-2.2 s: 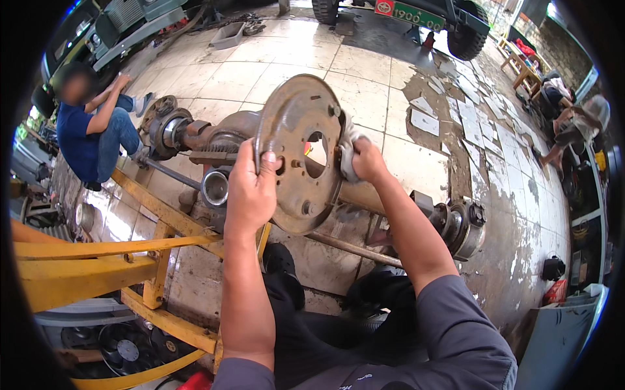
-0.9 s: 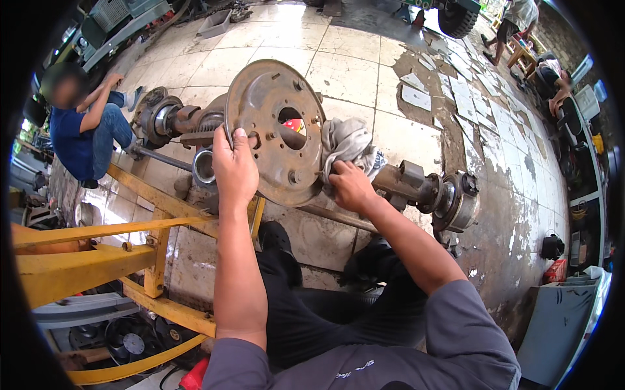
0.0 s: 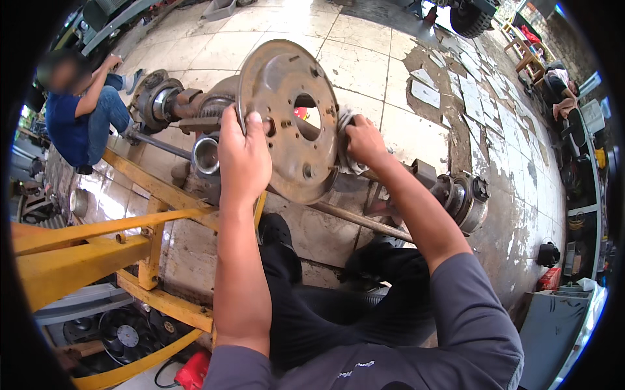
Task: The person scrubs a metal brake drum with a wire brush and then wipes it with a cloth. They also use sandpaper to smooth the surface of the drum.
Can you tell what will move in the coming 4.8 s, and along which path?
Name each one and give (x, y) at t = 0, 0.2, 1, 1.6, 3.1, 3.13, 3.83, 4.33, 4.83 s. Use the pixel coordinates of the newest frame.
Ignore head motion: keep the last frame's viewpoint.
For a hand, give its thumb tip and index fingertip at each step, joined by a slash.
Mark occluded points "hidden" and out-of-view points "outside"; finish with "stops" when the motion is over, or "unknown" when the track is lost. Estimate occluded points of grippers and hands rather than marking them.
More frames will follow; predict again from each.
round rusty metal brake plate: (290, 122) (286, 127) (281, 105) (316, 97) (311, 123) (311, 124) (307, 117) (312, 115) (305, 119)
dirty grey-white cloth: (350, 144) (357, 142) (354, 165) (358, 167) (363, 165) (363, 166) (365, 164) (362, 167) (369, 150)
left hand: (254, 113)/(256, 105) (244, 117)/(248, 110) (255, 116)/(262, 119) (292, 123)/(290, 117) (284, 126)/(280, 117) (284, 128)/(280, 118) (284, 118)/(281, 112) (291, 111)/(285, 106) (285, 111)/(280, 106)
right hand: (351, 140)/(348, 135) (354, 165)/(351, 162) (299, 190)/(297, 177) (309, 186)/(306, 166) (343, 176)/(335, 164) (346, 173)/(339, 163) (336, 196)/(336, 178) (329, 200)/(330, 188) (380, 128)/(379, 117)

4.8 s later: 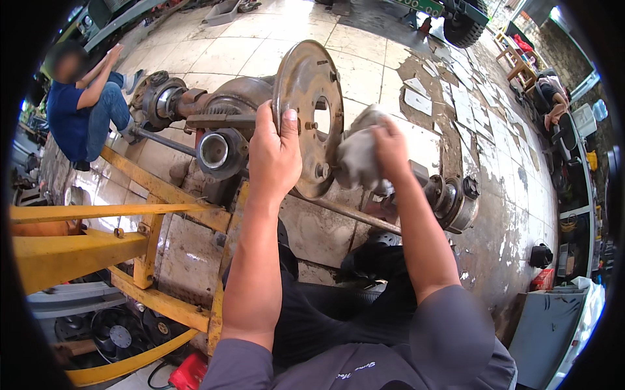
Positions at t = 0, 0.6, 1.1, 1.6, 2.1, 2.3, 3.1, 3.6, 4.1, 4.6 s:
round rusty metal brake plate: (310, 117) (327, 113) (317, 99) (329, 70) (306, 107) (307, 117) (297, 121) (289, 128) (345, 152) (345, 172)
dirty grey-white cloth: (363, 151) (363, 162) (338, 127) (344, 113) (345, 136) (416, 107) (469, 196) stops
left hand: (292, 109)/(286, 106) (311, 110)/(306, 104) (298, 108)/(301, 103) (295, 108)/(305, 101) (285, 101)/(286, 104) (271, 100)/(275, 106) (251, 103)/(261, 106) (246, 111)/(254, 114) (297, 149)/(299, 144) (300, 187)/(297, 192)
right hand: (374, 131)/(373, 121) (342, 162)/(336, 155) (332, 108)/(332, 94) (326, 136)/(307, 112) (337, 128)/(325, 108) (448, 79)/(442, 63) (450, 168)/(449, 157) (334, 164)/(325, 166) (395, 175)/(389, 180) (395, 189)/(394, 200)

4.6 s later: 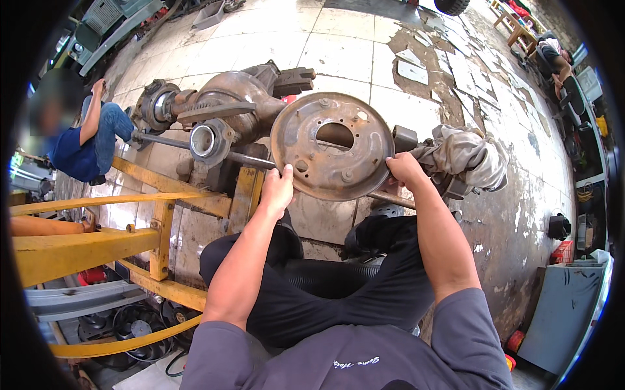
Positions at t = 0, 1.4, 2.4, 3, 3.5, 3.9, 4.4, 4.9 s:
reddish-brown sandpaper piece: hidden hidden (369, 134) (335, 163) (337, 136) (329, 149) (334, 156) (332, 153)
left hand: (289, 164)/(289, 170) (266, 122)/(254, 145) (282, 136)/(268, 148) (277, 148)/(267, 156) (315, 139)/(310, 145) (318, 126)/(321, 130) (289, 129)/(278, 129) (287, 128)/(276, 127)
right hand: (387, 159)/(389, 170) (401, 249)/(407, 254) (387, 146)/(386, 140) (342, 177)/(334, 162) (343, 130)/(336, 132) (331, 146)/(335, 132) (333, 156)/(341, 156) (328, 153)/(337, 155)

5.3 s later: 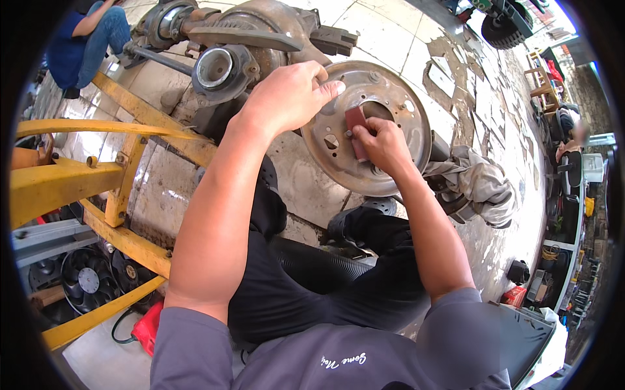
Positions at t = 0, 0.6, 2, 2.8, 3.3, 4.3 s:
reddish-brown sandpaper piece: (356, 130) (364, 130) (351, 116) (367, 107) (354, 125) (335, 122)
left hand: (341, 87)/(318, 83) (323, 87)/(300, 85) (302, 109)/(282, 109) (299, 122)/(283, 121) (302, 118)/(286, 116) (284, 103)/(270, 102)
right hand: (358, 132)/(362, 134) (363, 129)/(368, 128) (357, 125)/(361, 122) (366, 112)/(368, 112) (358, 127)/(359, 123) (350, 122)/(343, 116)

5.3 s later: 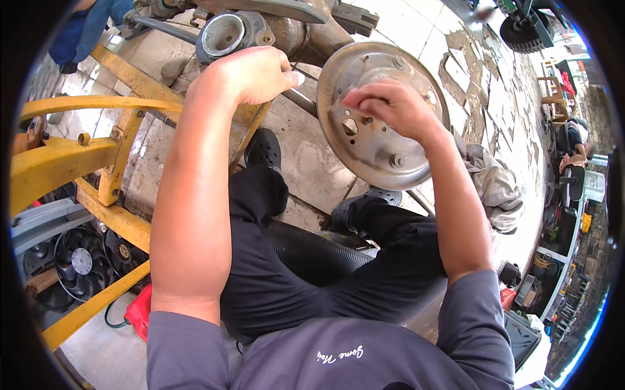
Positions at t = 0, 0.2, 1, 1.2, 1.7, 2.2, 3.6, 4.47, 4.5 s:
reddish-brown sandpaper piece: (353, 99) (371, 93) (350, 99) (353, 98) (371, 104) (387, 111) (365, 114) (364, 130) (366, 137)
left hand: (296, 80)/(280, 78) (295, 81)/(278, 78) (297, 84)/(279, 81) (295, 83)/(278, 79) (298, 84)/(280, 81) (299, 81)/(281, 78) (323, 67)/(304, 69) (317, 103)/(309, 103) (318, 101)/(310, 101)
right hand: (371, 103)/(365, 93) (377, 100)/(372, 90) (368, 102)/(364, 92) (370, 101)/(364, 89) (379, 108)/(375, 102) (386, 115)/(386, 112) (368, 123)/(376, 123) (365, 140)/(373, 139) (365, 140)/(373, 139)

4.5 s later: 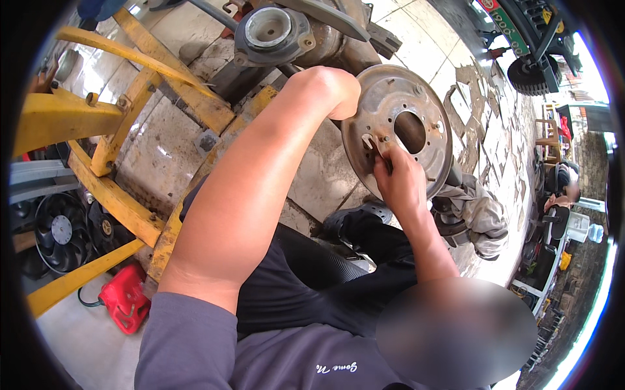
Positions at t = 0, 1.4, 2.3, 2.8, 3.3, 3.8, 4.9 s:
reddish-brown sandpaper piece: (379, 150) (378, 112) (382, 143) (381, 139) (382, 149) (400, 150) (388, 151)
left hand: (341, 109)/(331, 107) (351, 102)/(335, 102) (344, 92)/(330, 94) (350, 94)/(335, 95) (347, 93)/(329, 94) (350, 90)/(332, 92) (365, 102)/(353, 99)
right hand: (378, 153)/(384, 154) (376, 125)/(383, 130) (385, 147)/(389, 149) (382, 143)/(389, 147) (385, 158)/(390, 157) (402, 154)/(405, 152) (402, 134)/(418, 134)

